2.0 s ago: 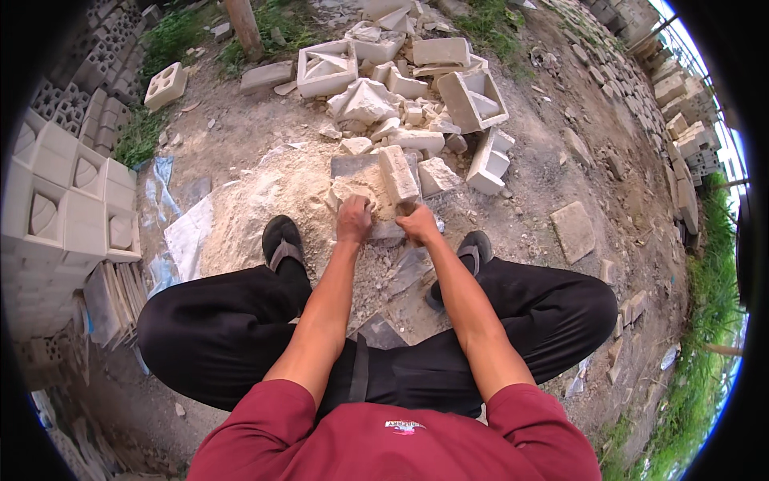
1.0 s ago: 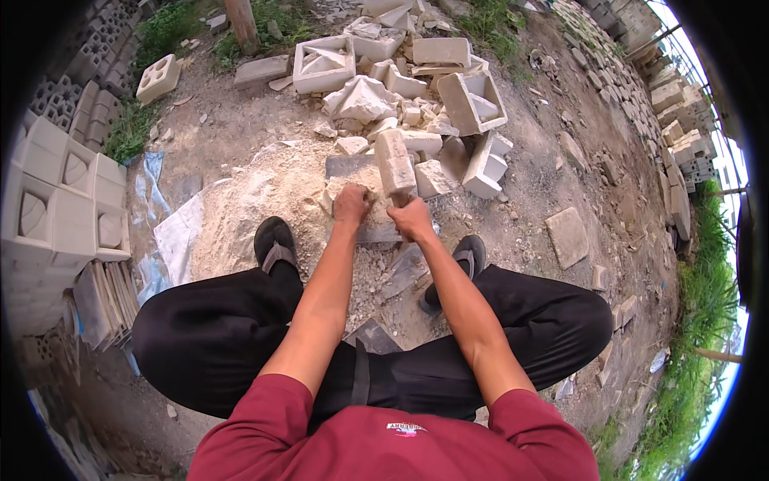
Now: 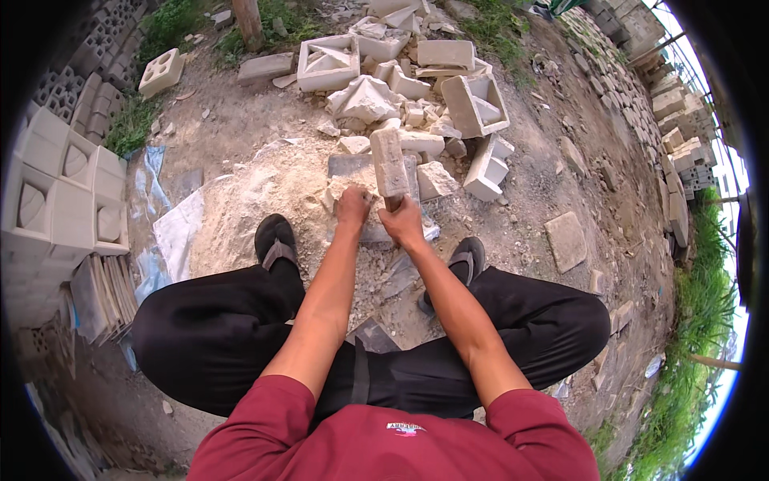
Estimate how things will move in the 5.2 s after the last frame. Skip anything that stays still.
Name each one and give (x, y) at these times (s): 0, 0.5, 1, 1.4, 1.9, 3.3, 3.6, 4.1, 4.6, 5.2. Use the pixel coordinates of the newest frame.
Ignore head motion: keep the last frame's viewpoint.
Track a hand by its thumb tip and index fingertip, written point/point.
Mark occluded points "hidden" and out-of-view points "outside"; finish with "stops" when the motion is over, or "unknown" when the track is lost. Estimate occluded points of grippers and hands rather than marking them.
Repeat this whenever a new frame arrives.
wooden block-headed mallet: (389, 166) (389, 176) (386, 180) (385, 181) (382, 183) (382, 171) (417, 172) (393, 165) (402, 161) (392, 184)
small concrete fragment: (367, 197) (373, 193) (370, 192) (370, 192) (366, 195) (332, 166) (374, 188) (377, 200) stops
left hand: (365, 200)/(367, 200) (373, 195)/(375, 192) (372, 194)/(371, 192) (369, 194)/(372, 192) (367, 192)/(364, 190) (330, 166)/(328, 163) (377, 187)/(374, 183) (380, 197)/(377, 194) (374, 198)/(375, 196) (374, 201)/(372, 192)
right hand: (382, 206)/(394, 203) (387, 215)/(400, 209) (387, 219)/(401, 215) (389, 223)/(401, 216) (385, 224)/(397, 222) (381, 214)/(391, 221) (408, 210)/(415, 222) (388, 206)/(398, 206) (392, 204)/(404, 199) (392, 226)/(404, 223)

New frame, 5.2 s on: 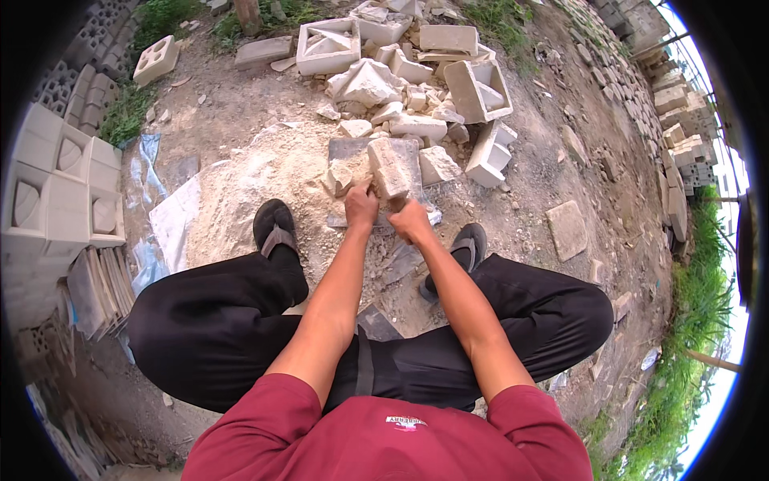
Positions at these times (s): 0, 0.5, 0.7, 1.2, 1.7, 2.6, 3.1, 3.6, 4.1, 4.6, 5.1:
wooden block-headed mallet: (389, 171) (375, 171) (379, 154) (377, 161) (413, 161) (354, 169) (415, 162) (410, 161) (414, 146) (406, 150) (414, 150)
pale concrete chunk: (336, 179) (336, 179) (334, 176) (329, 167) (324, 159) (306, 165) (355, 173) (374, 172) (381, 177) stops
small concrete fragment: (370, 188) (350, 172) (316, 168) hidden hidden hidden hidden hidden hidden hidden hidden
left hand: (372, 188)/(369, 179) (342, 170)/(346, 160) (318, 166)/(314, 158) (346, 186)/(325, 163) (335, 163)/(309, 151) (320, 163)/(289, 157) (366, 180)/(339, 154) (382, 176)/(361, 151) (373, 174)/(372, 167) stops
right hand: (390, 212)/(402, 209) (382, 213)/(393, 213) (381, 199)/(392, 192) (376, 208)/(388, 201) (412, 205)/(424, 204) (378, 206)/(386, 198) (401, 201)/(405, 211) (394, 199)/(396, 202) (400, 180)/(405, 187) (398, 187)/(403, 196) (402, 185)/(405, 190)

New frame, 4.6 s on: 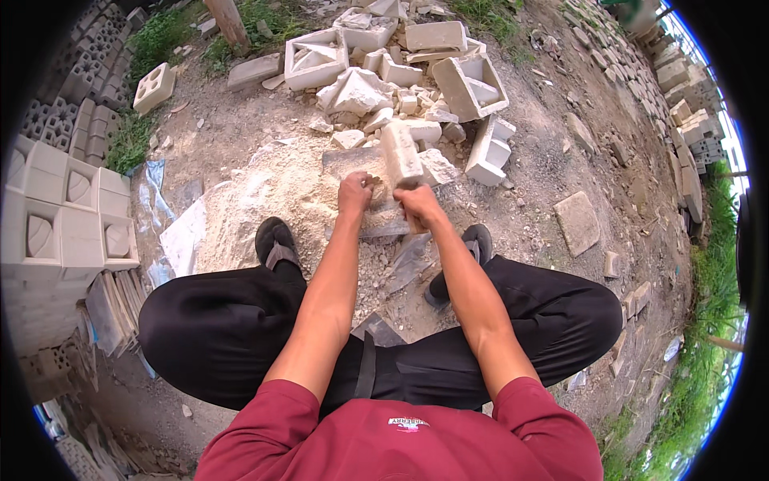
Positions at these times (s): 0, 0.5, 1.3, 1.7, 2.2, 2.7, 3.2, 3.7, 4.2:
wooden block-headed mallet: (401, 155) (409, 154) (392, 177) (399, 170) (393, 174) stops
right hand: (396, 193)/(402, 202) (400, 191)/(404, 196) (383, 213)/(391, 213) (390, 204)/(395, 208) (388, 208)/(393, 212) (384, 207)/(393, 203) (389, 210)/(393, 212) stops

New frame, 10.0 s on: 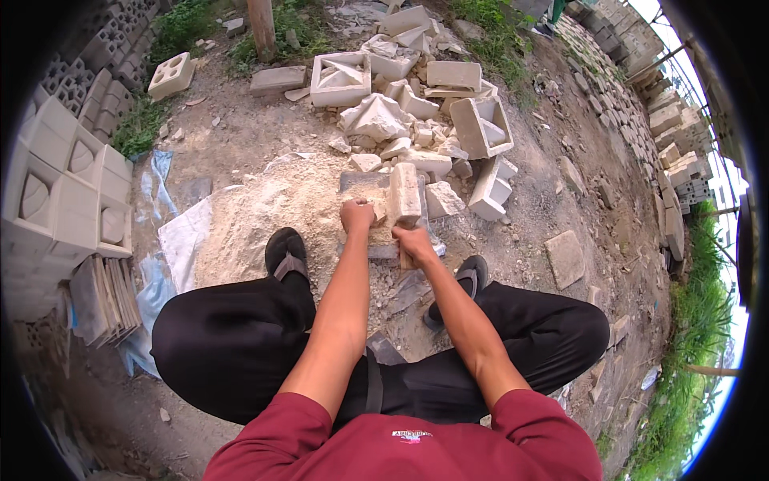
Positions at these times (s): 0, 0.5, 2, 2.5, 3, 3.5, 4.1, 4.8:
wooden block-headed mallet: (405, 196) (404, 193) (389, 185) (393, 178) (400, 168) (379, 170) (371, 196) (377, 189)
pale concrete chunk: (374, 210) (374, 211) (366, 208) (371, 205) (370, 212) (328, 185) (320, 193) (331, 189)
left hand: (372, 203)/(365, 201) (372, 205)/(365, 204) (364, 207)/(359, 199) (371, 206)/(370, 199) (375, 212)/(363, 203) (323, 178)/(314, 176) (316, 186)/(315, 185) (326, 181)/(325, 180)
right hand: (394, 230)/(396, 235) (394, 228)/(396, 236) (388, 222)/(392, 228) (391, 216)/(396, 222) (392, 207)/(396, 214) (373, 213)/(376, 219) (370, 234)/(375, 236) (383, 227)/(391, 234)

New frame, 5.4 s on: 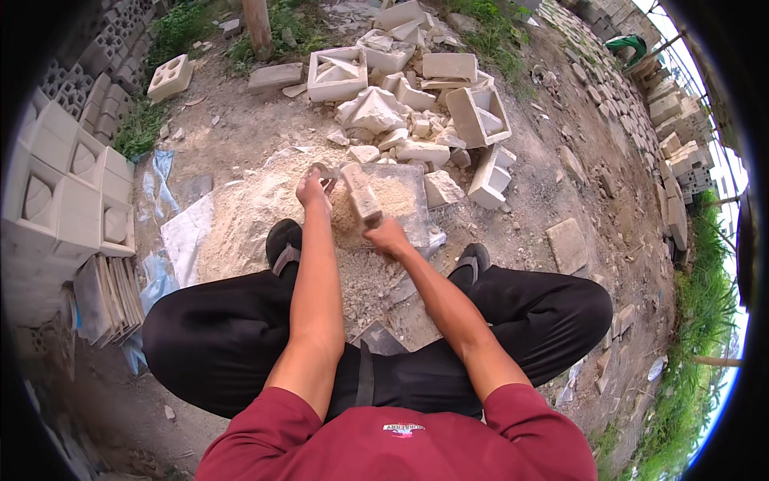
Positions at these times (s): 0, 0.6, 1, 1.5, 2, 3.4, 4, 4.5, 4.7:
wooden block-headed mallet: (362, 195) (344, 197) (393, 209) (413, 189) (410, 194) (390, 171) (393, 190) (394, 189) (403, 164)
pale concrete chunk: (323, 176) (301, 176) (316, 183) (323, 183) (326, 184) (365, 204) (373, 200) (371, 201) (365, 203)
left hand: (316, 169)/(316, 169) (293, 170)/(292, 168) (314, 174)/(306, 175) (323, 177)/(311, 176) (329, 177)/(316, 175) (369, 203)/(361, 196) (375, 199)/(373, 191) (375, 198)/(367, 195) (369, 203)/(359, 198)
right hand: (366, 232)/(375, 233) (361, 233)/(370, 233) (377, 240)/(385, 242) (390, 221)/(396, 230) (392, 227)/(394, 235) (382, 210)/(390, 207) (390, 223)/(401, 222) (392, 224)/(402, 222) (395, 201)/(401, 208)

